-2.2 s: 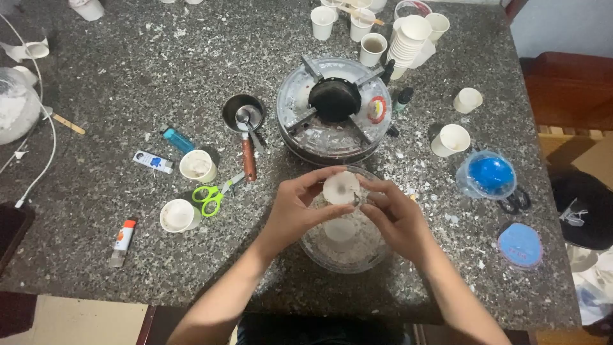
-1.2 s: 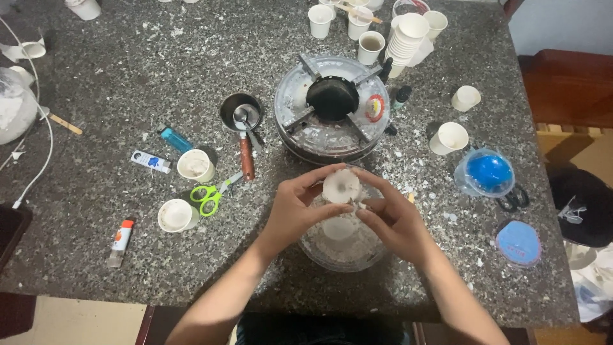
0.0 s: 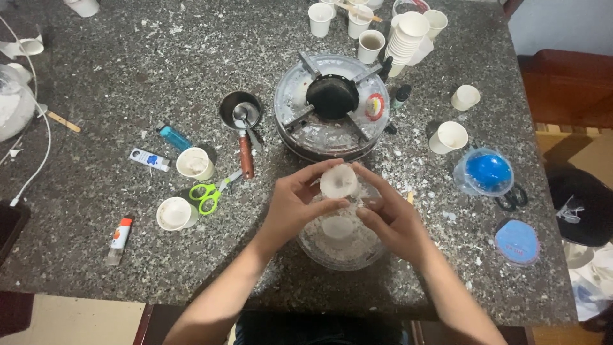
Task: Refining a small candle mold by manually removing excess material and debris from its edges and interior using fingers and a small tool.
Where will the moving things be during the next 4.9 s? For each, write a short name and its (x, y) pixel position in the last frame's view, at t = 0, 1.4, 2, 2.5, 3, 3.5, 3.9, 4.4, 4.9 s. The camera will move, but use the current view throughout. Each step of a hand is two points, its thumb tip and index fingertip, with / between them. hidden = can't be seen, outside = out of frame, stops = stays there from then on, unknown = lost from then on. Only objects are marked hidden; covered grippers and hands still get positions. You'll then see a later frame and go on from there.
left hand: (351, 213)/(342, 164) (350, 212)/(341, 159) (351, 213)/(338, 155) (352, 215)/(339, 153) (353, 216)/(339, 151) (355, 220)/(342, 155) (352, 213)/(337, 150) (352, 216)/(338, 151) (353, 217)/(342, 156)
right hand: (359, 209)/(357, 168) (357, 212)/(353, 168) (355, 211)/(354, 165) (361, 211)/(356, 175) (358, 211)/(353, 166) (368, 204)/(361, 181) (360, 211)/(356, 169) stops

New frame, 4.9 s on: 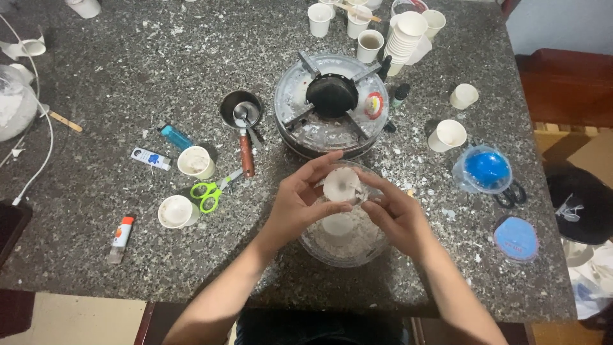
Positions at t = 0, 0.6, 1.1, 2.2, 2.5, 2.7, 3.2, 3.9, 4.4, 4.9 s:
small thin metal blade: (369, 196) (370, 197) (369, 201) (369, 202) (372, 197) (371, 196) (377, 199) (378, 202) (382, 198) (374, 201)
left hand: (353, 213)/(342, 153) (350, 213)/(339, 151) (350, 213)/(338, 150) (353, 215)/(336, 149) (351, 215)/(334, 149) (352, 215)/(335, 151) (350, 209)/(331, 149) (348, 209)/(331, 148) (349, 213)/(335, 152) (348, 215)/(347, 166)
right hand: (360, 201)/(354, 169) (365, 206)/(357, 173) (367, 209)/(359, 172) (366, 212)/(358, 178) (370, 209)/(363, 188) (367, 206)/(360, 188) (373, 203)/(362, 173) (366, 209)/(361, 176) (374, 203)/(368, 183) (369, 207)/(363, 183)

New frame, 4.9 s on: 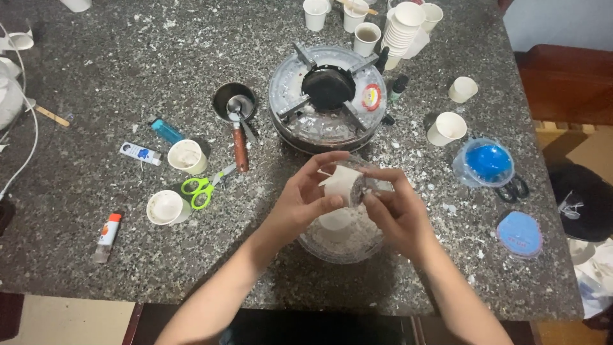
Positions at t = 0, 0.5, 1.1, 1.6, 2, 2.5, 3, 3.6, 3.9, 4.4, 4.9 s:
small white wax candle with a dark speckled base: (345, 186) (335, 179) (337, 182) (339, 183) (340, 183) (342, 186) (340, 186) (341, 186) (340, 181) (340, 176) (337, 179)
small thin metal blade: (374, 192) (365, 197) (369, 201) (374, 199) (369, 204) (370, 204) (369, 205) (373, 199) (372, 194) (370, 192) (363, 199)
left hand: (346, 206)/(345, 155) (347, 204)/(332, 146) (354, 207)/(330, 136) (353, 211)/(330, 138) (355, 207)/(327, 135) (355, 209)/(327, 136) (355, 208)/(327, 136) (355, 208)/(332, 139) (354, 205)/(331, 140) (351, 201)/(326, 139) (355, 197)/(333, 141)
right hand: (368, 198)/(362, 173) (358, 207)/(355, 171) (364, 210)/(358, 168) (367, 207)/(361, 172) (362, 212)/(358, 172) (365, 214)/(359, 173) (364, 214)/(358, 174) (368, 207)/(363, 182) (365, 198)/(360, 172) (368, 198)/(362, 165) (362, 205)/(358, 172)

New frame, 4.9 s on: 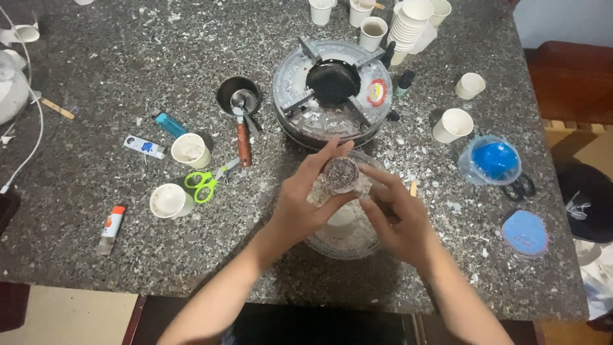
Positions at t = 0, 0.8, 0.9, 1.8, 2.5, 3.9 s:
right hand: (366, 201)/(363, 167) (365, 203)/(363, 180) (362, 203)/(362, 181) (365, 198)/(367, 166) (361, 204)/(362, 175) (364, 199)/(364, 176)

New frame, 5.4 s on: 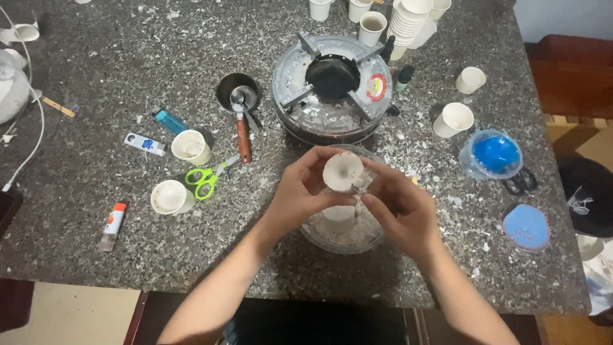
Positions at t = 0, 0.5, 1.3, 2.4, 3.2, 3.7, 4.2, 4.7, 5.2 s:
small thin metal blade: (365, 188) (365, 183) (376, 174) (372, 184) (368, 185) (376, 174) (367, 187) (368, 176) (368, 189)
left hand: (357, 203)/(349, 155) (358, 206)/(349, 162) (357, 202)/(350, 159) (358, 205)/(357, 158) (355, 198)/(350, 149) (354, 199)/(347, 153) (351, 199)/(344, 153) (347, 195)/(341, 151) (352, 197)/(346, 157)
right hand: (366, 194)/(366, 162) (368, 191)/(367, 167) (390, 174)/(374, 178) (375, 183)/(370, 193) (367, 194)/(366, 163) (380, 181)/(374, 167) (365, 195)/(365, 162) (371, 184)/(365, 163) (363, 194)/(364, 167)

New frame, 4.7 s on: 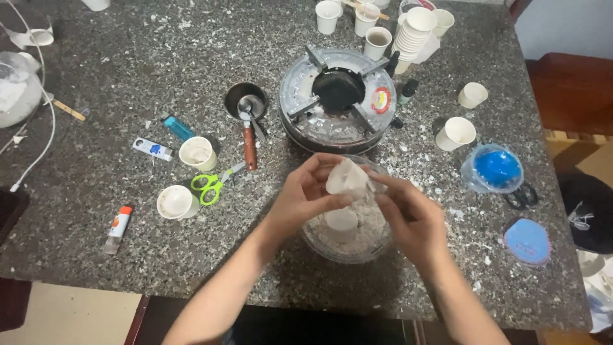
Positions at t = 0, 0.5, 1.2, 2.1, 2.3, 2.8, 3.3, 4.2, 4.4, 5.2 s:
small white wax candle with a dark speckled base: (348, 179) (350, 184) (356, 191) (353, 188) (354, 186) (354, 185) (356, 186) stops
small thin metal blade: (374, 188) (372, 200) (372, 209) (371, 202) (378, 197) (373, 199) (372, 195) (378, 191) (373, 193) (379, 190)
left hand: (352, 206)/(347, 163) (357, 208)/(352, 168) (352, 195)/(362, 169) (345, 184)/(358, 176) (347, 189)/(357, 164) (346, 189)/(356, 162) (349, 194)/(362, 178) (351, 202)/(357, 160) (349, 200)/(357, 161) (346, 196)/(355, 164)
right hand: (376, 196)/(370, 175) (368, 206)/(369, 179) (368, 219)/(370, 178) (367, 210)/(373, 186) (372, 206)/(380, 180) (367, 203)/(371, 172) (370, 201)/(375, 175) (382, 194)/(378, 200) (374, 196)/(369, 205) (381, 191)/(373, 203)

